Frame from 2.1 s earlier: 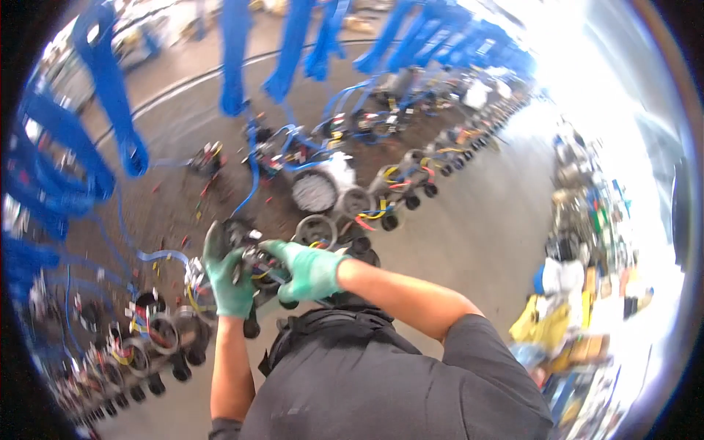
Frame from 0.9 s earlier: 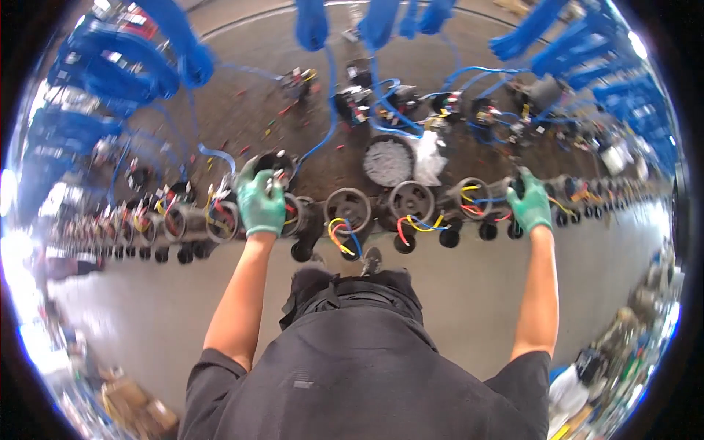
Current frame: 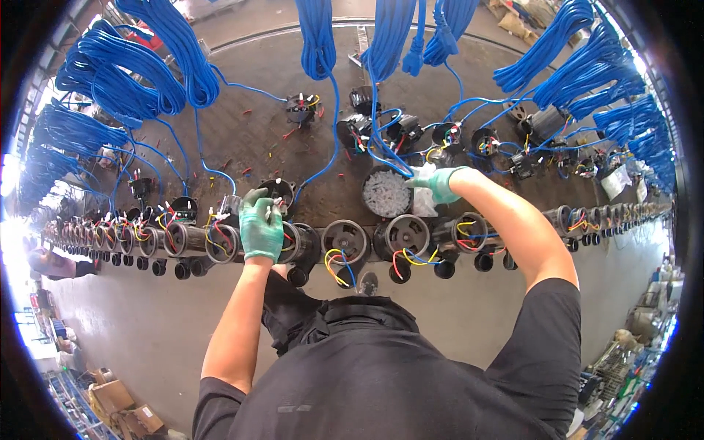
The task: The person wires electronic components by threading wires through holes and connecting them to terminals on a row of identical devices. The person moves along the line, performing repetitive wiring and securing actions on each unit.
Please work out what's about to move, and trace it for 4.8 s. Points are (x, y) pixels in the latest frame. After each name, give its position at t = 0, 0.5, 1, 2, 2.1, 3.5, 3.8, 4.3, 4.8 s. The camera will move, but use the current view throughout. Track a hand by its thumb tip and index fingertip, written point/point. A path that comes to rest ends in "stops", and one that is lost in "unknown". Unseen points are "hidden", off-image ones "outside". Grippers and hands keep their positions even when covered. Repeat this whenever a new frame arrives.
black round motor cap with blue power cord: (354, 132) (354, 132) (353, 129) (323, 173) (319, 164) (436, 253) (406, 253) (582, 270) (373, 187)
small white plastic bag: (425, 195) (473, 191) (483, 197) stops
left hand: (275, 207)/(272, 203) (277, 209)/(274, 206) (275, 208)/(273, 205) (272, 150)/(286, 150) (254, 126)/(277, 125) (357, 22)/(372, 33) (383, 201)/(371, 209) (345, 109)/(364, 114) (340, 115)/(339, 91)
right hand: (438, 202)/(414, 189) (479, 193)/(475, 179) (384, 194)/(383, 183) (418, 169)/(410, 168) (423, 190)/(415, 189) (463, 237)/(448, 203) (447, 252)/(458, 233) (547, 229)/(546, 210) (400, 188)/(409, 177)

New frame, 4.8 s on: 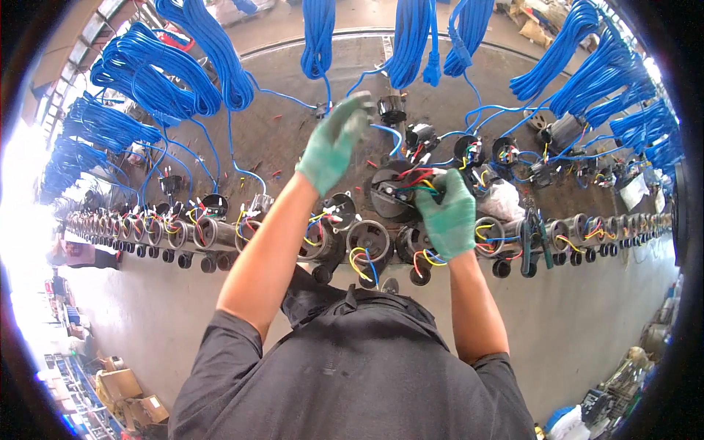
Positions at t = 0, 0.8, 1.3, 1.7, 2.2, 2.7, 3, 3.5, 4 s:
black round motor cap with blue power cord: (397, 190) (336, 236) (331, 233) (338, 239) (350, 255) (347, 276) (347, 275) (331, 266) (343, 247)
left hand: (368, 122)/(366, 100) (322, 229)/(337, 206) (319, 224)/(329, 199) (325, 230)/(339, 207) (335, 244)/(350, 219) (336, 272)/(358, 249) (329, 266)/(352, 238) (317, 255)/(340, 218) (331, 237)/(352, 217)
right hand: (421, 191)/(430, 181) (442, 180)/(436, 201) (373, 222)/(374, 211) (368, 237)/(366, 226) (402, 227)/(388, 232) (410, 270)/(397, 262) (411, 278)/(399, 272) (404, 256)/(402, 246) (389, 254)/(380, 241)

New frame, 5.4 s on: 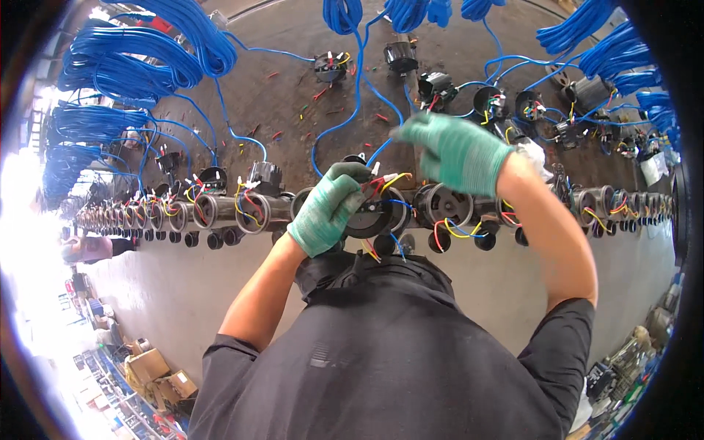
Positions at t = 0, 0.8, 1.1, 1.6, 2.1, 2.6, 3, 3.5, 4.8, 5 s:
black round motor cap with blue power cord: (372, 209) (361, 202) (356, 187) (341, 151) (340, 158) (353, 153) (371, 155) stops
yellow motor lead wire: hidden hidden (371, 241) (371, 241) (369, 238) (386, 212) (384, 197) stops
left hand: (360, 196)/(359, 193) (368, 210)/(360, 173) (359, 180)/(362, 172) (346, 184)/(350, 174) (363, 192)/(365, 182) (370, 190)/(371, 182) (375, 196)/(377, 187) (379, 206)/(383, 196) stops
right hand: (430, 152)/(403, 128) (375, 186)/(380, 180) (363, 179)/(370, 167) (403, 220)/(406, 209) (376, 268)/(379, 262) (409, 205)/(411, 199) (402, 199)/(396, 188) (392, 206)/(391, 212) (394, 206)/(392, 214) (412, 193)/(409, 191)

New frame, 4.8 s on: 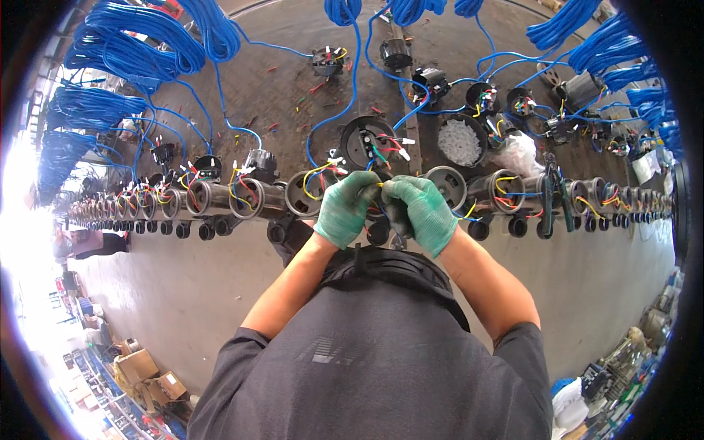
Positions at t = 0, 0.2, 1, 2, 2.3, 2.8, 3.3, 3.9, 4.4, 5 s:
dark-handled crimping pliers: (554, 190) (554, 190) (554, 190) (554, 190) (554, 190) (554, 190) (550, 192) (504, 171) (403, 177) (400, 179)
yellow motor lead wire: (380, 185) (379, 183) (382, 167) (385, 166) (385, 168) hidden hidden (375, 198) stops
small translucent crimp connector: hidden hidden hidden (425, 152) (407, 168) (387, 170) (377, 165) stops
left hand: (372, 189)/(377, 180) (371, 187)/(374, 177) (378, 174)/(376, 165) (382, 171)/(380, 162) (381, 172)/(380, 164) (381, 176)/(382, 167) (371, 170)/(371, 162) stops
right hand: (388, 187)/(387, 196) (407, 174)/(403, 172) (458, 122)/(455, 120) (435, 158)/(428, 144) (408, 176)/(407, 163) (387, 170)/(396, 169) (550, 174)/(563, 152) (497, 192)/(503, 140) (413, 203)/(404, 155) (410, 202)/(402, 163)

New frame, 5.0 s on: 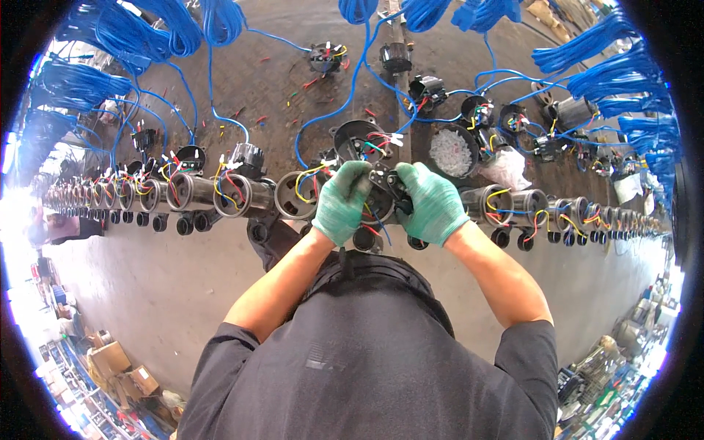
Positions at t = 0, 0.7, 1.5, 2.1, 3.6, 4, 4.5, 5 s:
dark-handled crimping pliers: (394, 187) (491, 184) (502, 207) stops
blue motor lead wire: (384, 231) (384, 231) (384, 231) (384, 231) (384, 231) (384, 231) (395, 221) (388, 182)
left hand: (367, 179)/(369, 168) (372, 182)/(374, 176) (372, 182)/(373, 174) (364, 181)/(365, 175) (362, 162)/(365, 157) (366, 167)/(371, 160) (374, 178)/(376, 171) (380, 182)/(382, 174)
right hand: (402, 210)/(398, 171) (482, 194)/(500, 169) (369, 373)/(366, 356) (353, 361)/(355, 352) (381, 162)/(386, 160) (378, 162)/(393, 161) (407, 234)/(409, 228) (406, 189)/(399, 178)

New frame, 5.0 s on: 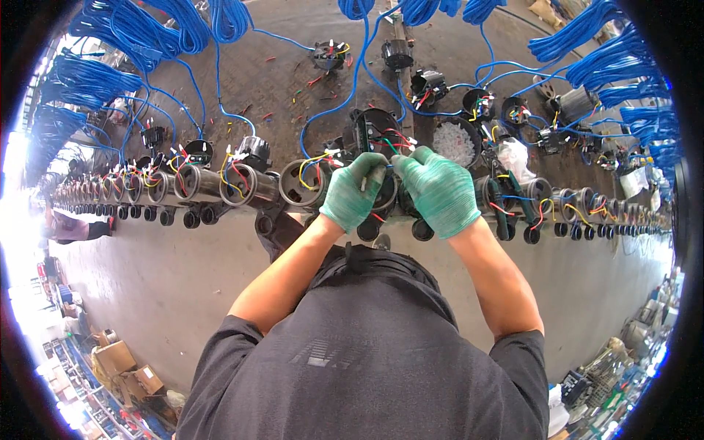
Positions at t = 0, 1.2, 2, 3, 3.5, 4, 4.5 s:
left hand: (382, 169)/(384, 162) (375, 180)/(384, 170) (374, 181)/(382, 169) (377, 178)/(381, 168) stops
right hand: (408, 175)/(400, 163) (410, 184)/(396, 165) (394, 184)/(393, 174) (417, 137)/(420, 129) (452, 155)/(449, 148) (435, 137)/(430, 131) (402, 170)/(400, 159)

